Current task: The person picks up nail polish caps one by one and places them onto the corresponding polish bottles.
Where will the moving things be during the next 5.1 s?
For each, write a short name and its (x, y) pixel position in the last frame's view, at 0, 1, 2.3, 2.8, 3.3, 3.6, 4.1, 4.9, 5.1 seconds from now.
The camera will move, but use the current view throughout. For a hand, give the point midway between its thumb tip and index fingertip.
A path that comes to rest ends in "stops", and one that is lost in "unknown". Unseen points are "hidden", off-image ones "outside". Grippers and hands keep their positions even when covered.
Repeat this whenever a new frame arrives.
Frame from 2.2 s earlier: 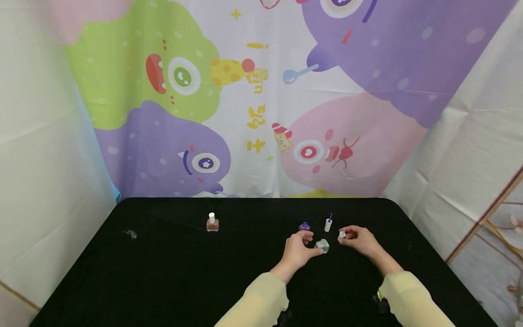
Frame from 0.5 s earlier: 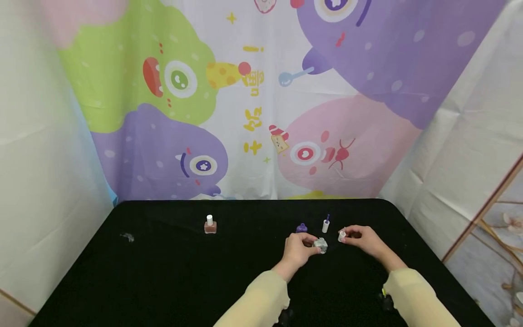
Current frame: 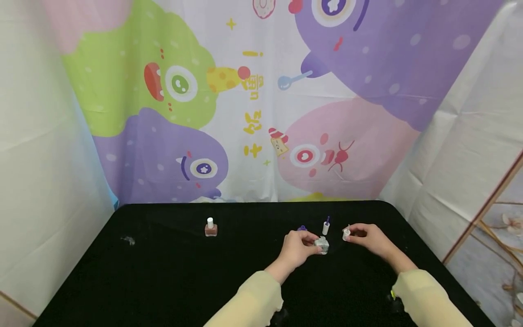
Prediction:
clear silvery nail polish bottle: (322, 244) (314, 237) (298, 238) (286, 242) (280, 254) (276, 255) (278, 263) stops
white cap with pale brush: (346, 233) (348, 220) (341, 215) (330, 218) (314, 228) (311, 232) (304, 240) (302, 243) (302, 244)
left hand: (314, 240) (308, 232) (293, 234) (283, 238) (276, 247) (273, 250) (274, 258) stops
right hand: (338, 231) (341, 218) (333, 212) (322, 217) (310, 225) (308, 230) (301, 238) (294, 240) (293, 241)

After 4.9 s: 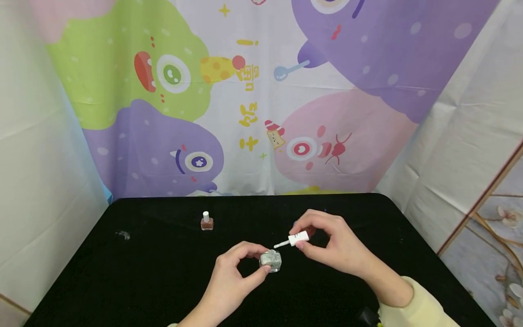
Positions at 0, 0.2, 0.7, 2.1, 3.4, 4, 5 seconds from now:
white cap with pale brush: (298, 238) (297, 239) (295, 241) (283, 248) (279, 246) stops
right hand: (290, 236) (289, 236) (286, 239) (275, 247) (275, 248) (274, 246) (274, 238)

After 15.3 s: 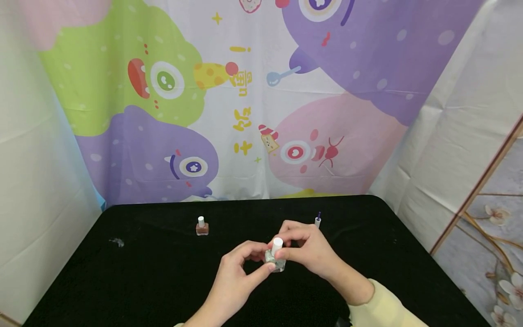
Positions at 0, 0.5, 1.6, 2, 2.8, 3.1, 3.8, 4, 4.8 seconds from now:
clear silvery nail polish bottle: (276, 263) (276, 260) (275, 262) (276, 262) (273, 255) (273, 255) (256, 236) (248, 233) (216, 227)
white cap with pale brush: (277, 245) (277, 244) (276, 245) (277, 246) (274, 241) (273, 240) (253, 222) (244, 219) (211, 217)
left hand: (271, 251) (272, 251) (271, 251) (272, 252) (270, 248) (269, 247) (251, 231) (243, 228) (213, 222)
right hand: (271, 246) (271, 245) (271, 244) (274, 248) (269, 241) (269, 240) (276, 223) (282, 217) (312, 203)

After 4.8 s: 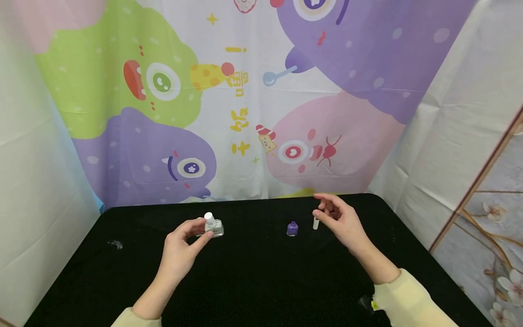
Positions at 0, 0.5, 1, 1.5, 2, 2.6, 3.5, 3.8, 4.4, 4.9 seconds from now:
clear silvery nail polish bottle: (214, 228) (201, 229) (188, 233) (181, 239) stops
white cap with pale brush: (209, 218) (196, 220) (184, 224) (178, 230) stops
left hand: (211, 223) (197, 224) (186, 227) (180, 234) (178, 238) (180, 221) (267, 213) (277, 217) (285, 223) (289, 225)
right hand: (310, 202) (320, 200) (321, 205) (318, 213) (313, 218) stops

